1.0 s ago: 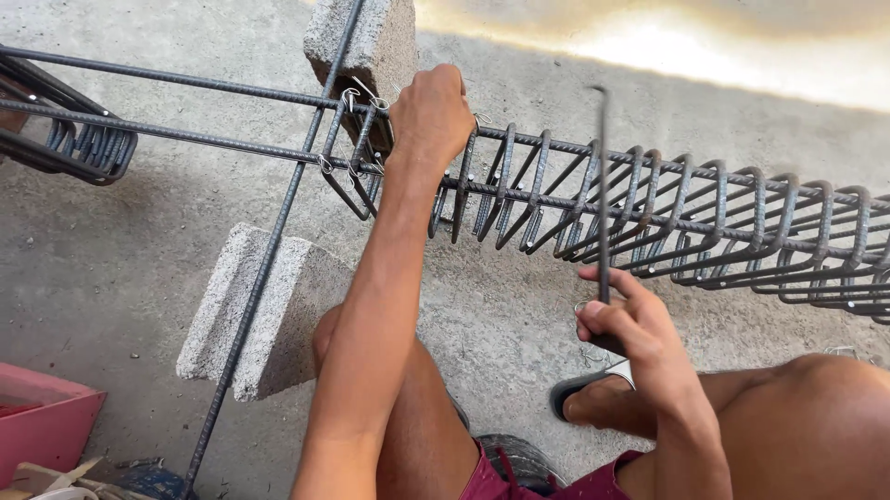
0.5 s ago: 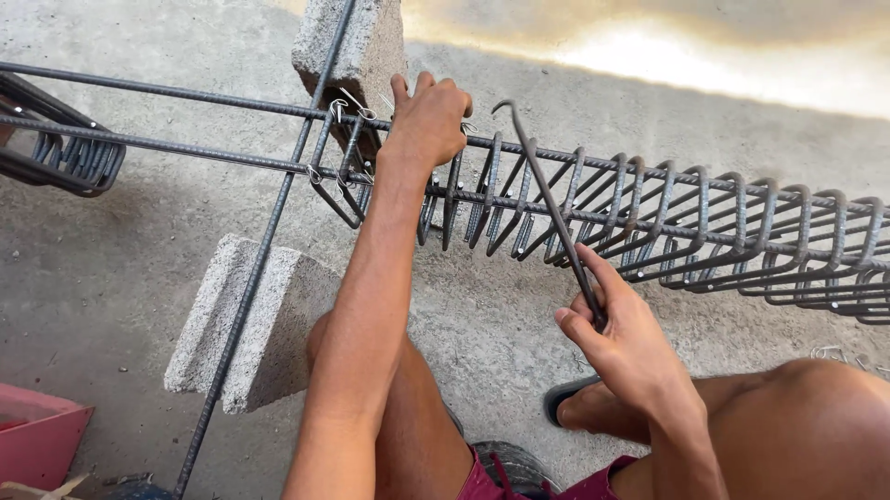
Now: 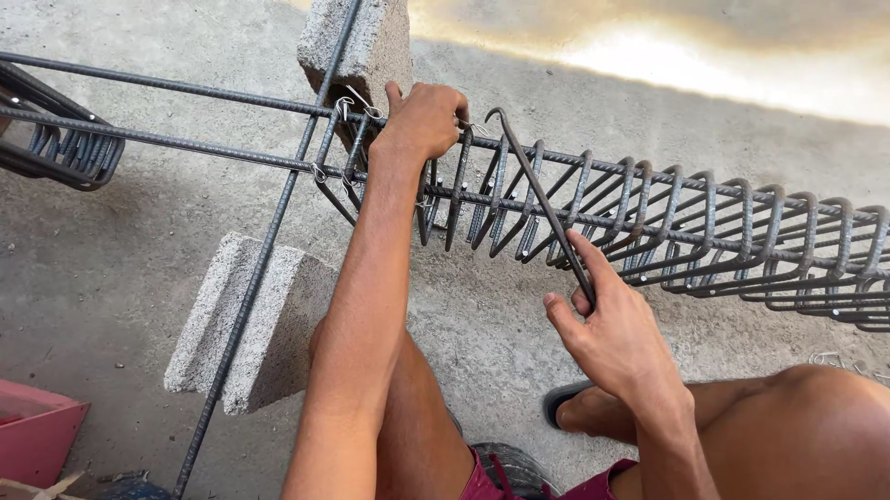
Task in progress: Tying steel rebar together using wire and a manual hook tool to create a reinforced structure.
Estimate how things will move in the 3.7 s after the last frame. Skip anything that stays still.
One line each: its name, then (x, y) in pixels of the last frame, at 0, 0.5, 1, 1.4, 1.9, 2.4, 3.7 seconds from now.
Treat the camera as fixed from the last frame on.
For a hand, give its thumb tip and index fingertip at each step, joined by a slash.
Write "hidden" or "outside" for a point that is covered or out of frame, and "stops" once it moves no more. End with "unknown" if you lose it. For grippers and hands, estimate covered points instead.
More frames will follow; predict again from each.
dark metal rebar hook tool: (549, 215) (537, 222) (527, 250) (524, 253) (525, 255) (521, 252) (852, 234)
left hand: (445, 132)/(461, 128) (447, 122)/(461, 130) (471, 108)/(448, 106) (472, 106)/(453, 123) (466, 112)/(443, 111) (459, 121)/(451, 131) (486, 79)/(467, 86)
right hand: (555, 302)/(572, 239) (551, 313)/(568, 252) (517, 351)/(553, 268) (523, 342)/(543, 272) (531, 344)/(545, 277) (526, 344)/(540, 278) (878, 283)/(829, 277)

